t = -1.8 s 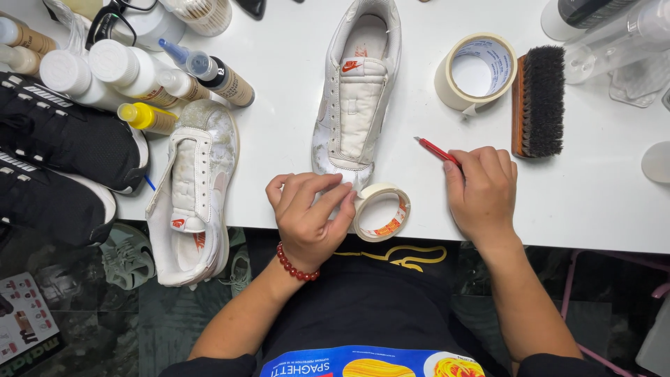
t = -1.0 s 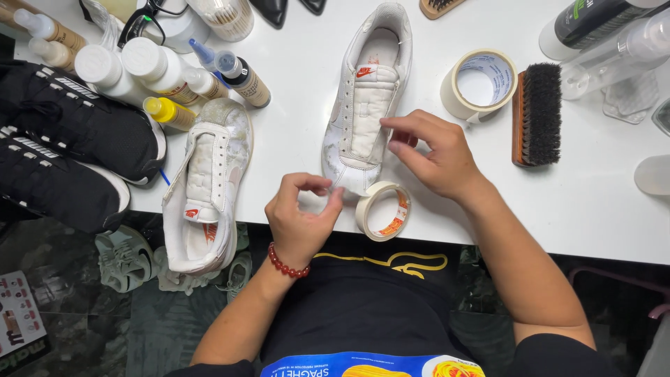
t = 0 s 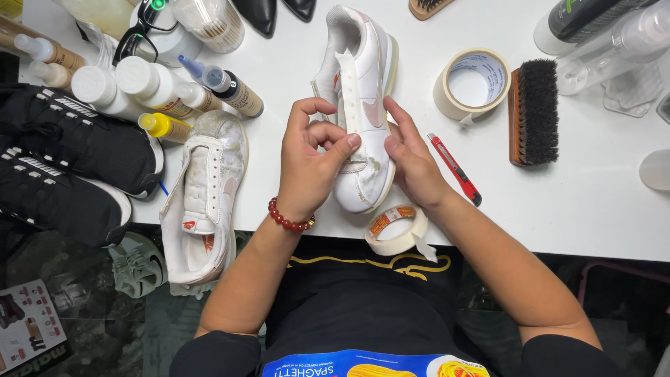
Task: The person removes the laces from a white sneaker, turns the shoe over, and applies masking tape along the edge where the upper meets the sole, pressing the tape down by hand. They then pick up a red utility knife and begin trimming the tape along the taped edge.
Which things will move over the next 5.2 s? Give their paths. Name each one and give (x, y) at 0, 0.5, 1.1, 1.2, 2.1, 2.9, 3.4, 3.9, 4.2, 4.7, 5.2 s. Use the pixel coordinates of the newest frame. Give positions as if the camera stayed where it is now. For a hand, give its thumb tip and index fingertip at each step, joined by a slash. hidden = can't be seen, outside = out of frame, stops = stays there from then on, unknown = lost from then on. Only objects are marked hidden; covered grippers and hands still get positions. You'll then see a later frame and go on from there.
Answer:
white sneaker with pink swoosh and masking tape: (359, 107) (351, 96) (354, 99) (356, 99) (375, 97) (421, 96) (423, 97) (425, 98) (422, 99) (413, 96) (413, 99)
left hand: (359, 139)/(337, 110) (361, 131)/(341, 113) (362, 140)/(344, 115) (369, 146)/(344, 120) (379, 170)/(352, 140) (377, 148)/(348, 101) (369, 153)/(343, 107) (374, 162)/(346, 117) (369, 152)/(341, 118) (368, 158)/(334, 105) (360, 153)/(323, 96)
right hand: (385, 139)/(385, 98) (389, 113)/(371, 89) (386, 123)/(374, 96) (390, 123)/(377, 96) (399, 137)/(396, 105) (399, 180)/(452, 121) (396, 186)/(451, 132) (396, 192)/(448, 138) (394, 193)/(445, 138) (393, 188)/(439, 132) (390, 192)/(438, 140)

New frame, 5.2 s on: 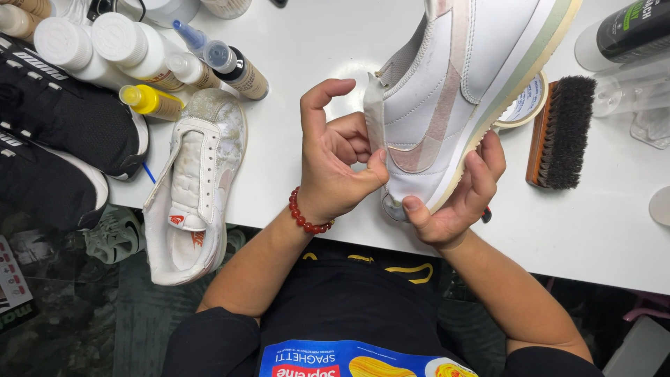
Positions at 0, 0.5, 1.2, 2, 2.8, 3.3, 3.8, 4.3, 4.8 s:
white sneaker with pink swoosh and masking tape: (448, 96) (452, 97) (434, 96) (441, 98) (410, 102) (406, 105) (399, 107) (396, 105) (373, 108)
left hand: (383, 153)/(350, 83) (385, 158)/(342, 71) (373, 154)/(330, 63) (369, 159)/(321, 61) (346, 147)/(292, 46) (335, 149)/(291, 56) (347, 162)/(325, 87) (334, 147)/(333, 130) (342, 115)/(353, 130)
right hand: (408, 198)/(475, 150) (405, 196)/(481, 156) (402, 197)/(496, 143) (400, 204)/(491, 152) (397, 219)/(482, 150) (400, 225)/(480, 148) (410, 221)/(477, 130) (407, 213)/(478, 130) (423, 182)/(439, 96)

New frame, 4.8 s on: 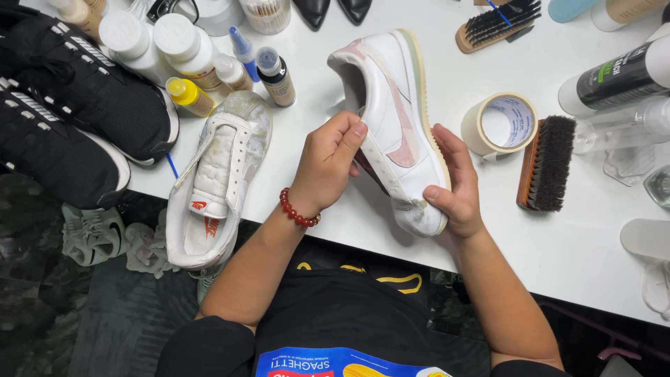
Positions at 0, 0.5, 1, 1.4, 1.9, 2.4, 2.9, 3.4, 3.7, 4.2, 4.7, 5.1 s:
white sneaker with pink swoosh and masking tape: (393, 126) (413, 90) (424, 73) (418, 93) (463, 66) (458, 64) (436, 79) (432, 81) (397, 93) (411, 117) stops
narrow masking tape roll with orange core: hidden hidden hidden hidden hidden hidden hidden hidden (337, 279) (344, 230) (352, 246) (348, 224)
left hand: (367, 127)/(373, 142) (409, 108)/(415, 112) (424, 141)/(418, 101) (425, 149)/(424, 109) (428, 136)/(426, 123) (424, 123)/(425, 127) (381, 283)/(391, 274) (361, 248)/(378, 242) (323, 292)/(344, 278) (317, 231)/(318, 207) (329, 254)/(337, 248) (359, 247)/(358, 220)
right hand: (431, 194)/(446, 123) (448, 136)/(448, 93) (454, 132)/(455, 92) (459, 124)/(444, 97) (465, 136)/(482, 91) (464, 143)/(491, 93) (478, 115)/(464, 82) (486, 101)/(444, 73) (442, 113)/(404, 98) (452, 204)/(453, 187) (406, 237)/(410, 222) (434, 221)/(442, 202)

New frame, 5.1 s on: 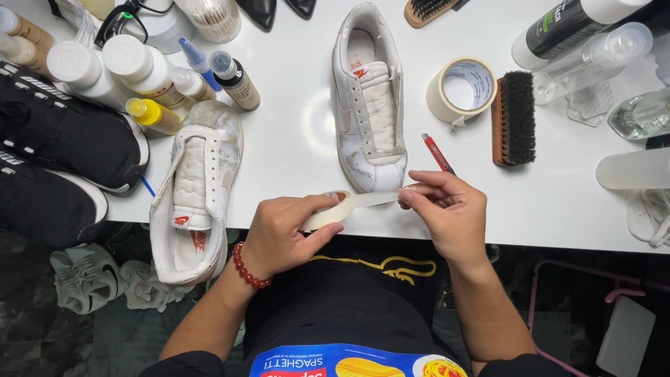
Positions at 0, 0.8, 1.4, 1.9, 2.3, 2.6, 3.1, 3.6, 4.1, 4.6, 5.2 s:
narrow masking tape roll with orange core: (326, 212) (331, 213) (326, 195) (339, 163) (335, 162) (332, 161) (328, 160) (328, 158) (327, 158) (334, 157) (336, 161)
left hand: (341, 232)/(334, 206) (344, 216)/(344, 204) (343, 193)/(344, 193) (355, 158)/(350, 156) (351, 156)/(346, 156) (347, 157)/(343, 155) (344, 158)/(338, 156) (343, 156)/(336, 155) (344, 154)/(338, 154) (352, 150)/(344, 150) (353, 151)/(346, 151)
right hand: (408, 194)/(413, 175) (394, 200)/(398, 181) (402, 188)/(405, 173) (404, 152)/(405, 141) (400, 153)/(399, 145) (396, 152)/(393, 142) (397, 153)/(398, 141) (397, 149)/(405, 138) (408, 152)/(405, 138) (392, 149)/(392, 149) (386, 151)/(390, 150)

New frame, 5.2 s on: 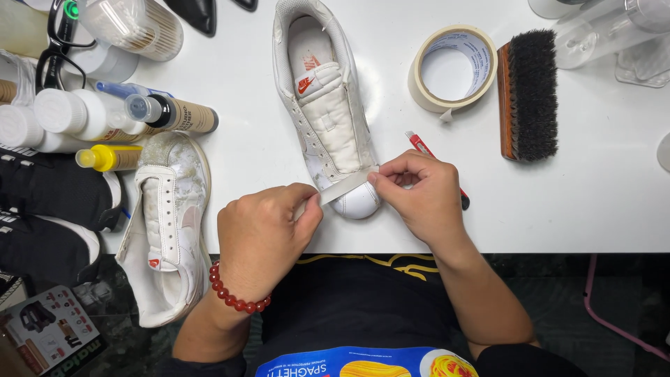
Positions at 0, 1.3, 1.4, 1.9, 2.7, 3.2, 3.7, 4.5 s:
narrow masking tape roll with orange core: (299, 210) (295, 203) (299, 199) (307, 193) hidden hidden hidden hidden
red utility knife: (425, 150) (425, 150) (425, 150) (425, 150) (399, 219) (357, 228) (346, 227) (343, 227)
right hand: (371, 176)/(377, 172) (375, 180)/(377, 166) (372, 181)/(377, 168) (370, 193)/(385, 160) (400, 236)/(397, 213) (359, 245)/(360, 222) (348, 241)/(350, 216) (347, 243)/(347, 220)

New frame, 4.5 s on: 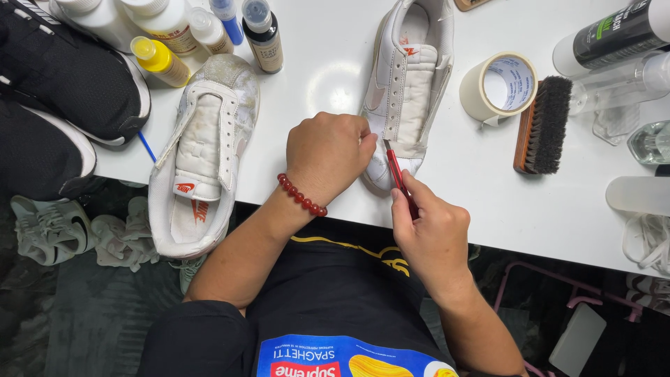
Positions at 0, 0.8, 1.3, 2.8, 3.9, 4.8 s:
white sneaker with pink swoosh and masking tape: (406, 92) (406, 92) (406, 92) (406, 92) (409, 94) (382, 187)
narrow masking tape roll with orange core: hidden hidden hidden (328, 181) (307, 139) (305, 136)
red utility knife: (399, 178) (392, 177) (389, 174) (462, 161) hidden (487, 179)
left hand: (372, 138)/(362, 141) (371, 137)/(362, 139) (367, 136)/(357, 137) (352, 170)/(349, 164) (336, 158)/(313, 150) (378, 235)/(350, 103)
right hand: (397, 193)/(403, 173) (394, 192)/(396, 173) (390, 190)/(395, 170) (462, 175)/(466, 161) (438, 147)/(427, 135) (408, 235)/(407, 224)

